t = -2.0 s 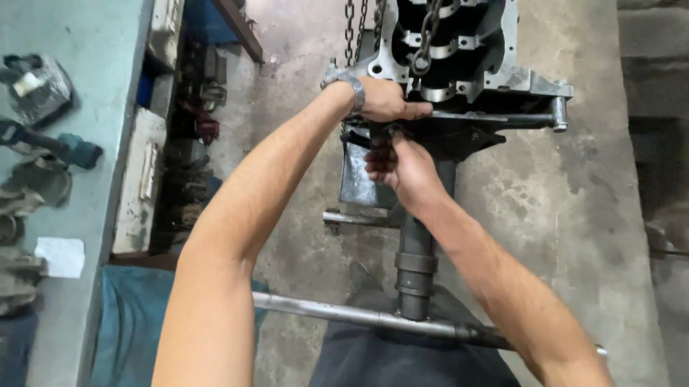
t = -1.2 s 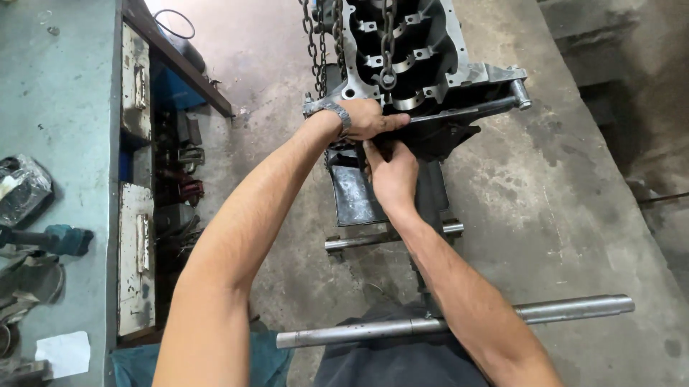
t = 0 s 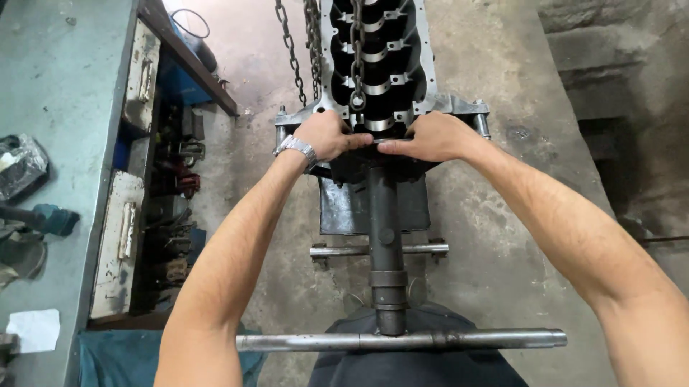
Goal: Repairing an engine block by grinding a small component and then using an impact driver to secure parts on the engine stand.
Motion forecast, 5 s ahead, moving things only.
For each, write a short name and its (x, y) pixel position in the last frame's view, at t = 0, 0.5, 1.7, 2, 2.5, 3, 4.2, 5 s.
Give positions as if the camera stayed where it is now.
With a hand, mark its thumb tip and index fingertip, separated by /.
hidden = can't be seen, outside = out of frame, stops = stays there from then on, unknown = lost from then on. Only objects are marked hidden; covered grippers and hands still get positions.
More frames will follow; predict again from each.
left hand: (375, 138)/(349, 144) (367, 141)/(344, 150) (369, 143)/(355, 134) (350, 155)/(349, 136) (349, 157)/(351, 139) (357, 169)/(347, 146) (360, 148)/(356, 139) (350, 151)/(349, 132)
right hand: (379, 145)/(414, 151) (392, 145)/(407, 139) (394, 143)/(407, 141) (409, 154)/(406, 134) (409, 163)/(406, 136) (413, 161)/(413, 134) (419, 160)/(413, 131) (433, 161)/(430, 124)

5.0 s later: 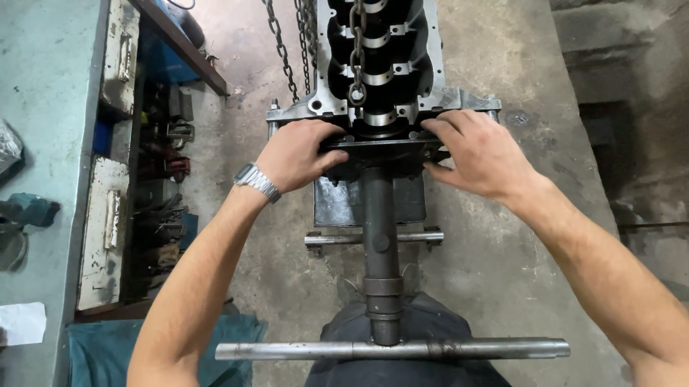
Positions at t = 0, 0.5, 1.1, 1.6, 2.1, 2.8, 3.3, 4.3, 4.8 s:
teal cordless impact driver: (24, 210) (24, 210) (24, 210) (24, 210) (29, 207) (56, 221) (100, 227) outside (227, 308)
steel socket: hidden hidden hidden outside outside outside outside outside (103, 283)
left hand: (344, 153)/(343, 131) (167, 342)/(182, 337) (184, 361)/(201, 356) (111, 349)/(123, 343) outside outside unknown
right hand: (433, 163)/(431, 124) (505, 324)/(498, 338) (346, 322)/(355, 297) (146, 356)/(151, 326) (17, 219)/(12, 193) outside (26, 226)/(35, 203) outside (145, 323)/(160, 325)

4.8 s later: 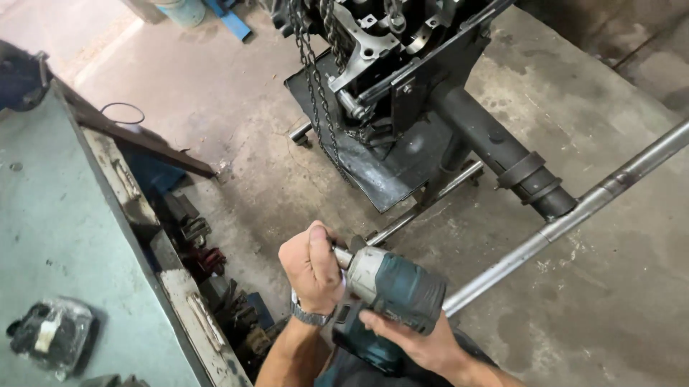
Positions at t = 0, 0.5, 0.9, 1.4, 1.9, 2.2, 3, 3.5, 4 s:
teal cordless impact driver: (390, 296) (428, 221) (443, 170) (442, 172) (440, 171) (438, 173) (434, 165) (409, 167) (415, 162)
steel socket: (340, 256) (368, 111) (408, 74) (411, 74) (409, 78) (409, 82) (425, 86) hidden hidden
left hand: (317, 230)/(342, 254) (342, 74)/(356, 69) (390, 106)/(388, 85) (391, 98)/(395, 79) (392, 96)/(394, 75) (392, 97)/(395, 76) (398, 105)/(400, 77) (433, 99)/(438, 88) (440, 91)/(435, 88)
right hand: (363, 317)/(374, 314) (380, 178)/(376, 200) (411, 138)/(414, 146) (411, 141)/(417, 143) (410, 142)/(417, 141) (410, 144)/(415, 144) (419, 140)/(420, 153) (415, 150)/(416, 157) (411, 145)/(410, 150)

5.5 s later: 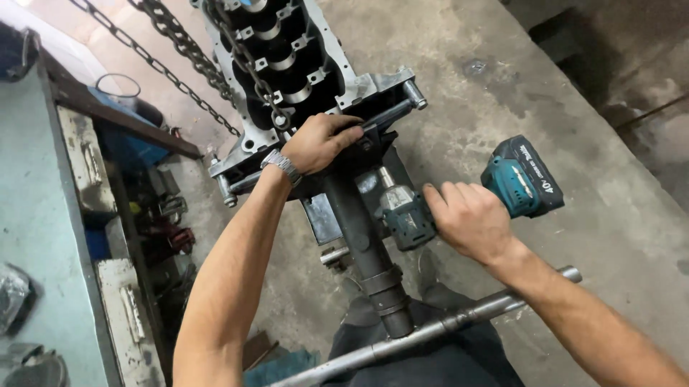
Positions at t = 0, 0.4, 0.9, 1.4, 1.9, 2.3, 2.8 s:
teal cordless impact driver: (447, 207) (431, 187) (425, 191) (424, 185) (422, 186) (426, 190) (430, 181)
steel socket: (385, 176) (370, 156) (365, 158) (362, 153) (365, 152) (364, 156) hidden
left hand: (359, 125)/(361, 120) (363, 130)/(363, 123) (362, 134)/(360, 128) (361, 135)/(359, 127) (361, 135)/(358, 122) (341, 135)/(338, 137) (369, 142)/(385, 155)
right hand: (436, 200)/(428, 188) (415, 178)/(413, 171) (411, 178)/(409, 171) (418, 177)/(410, 168) (419, 185)/(409, 167) (421, 190)/(406, 167) (428, 194)/(407, 163)

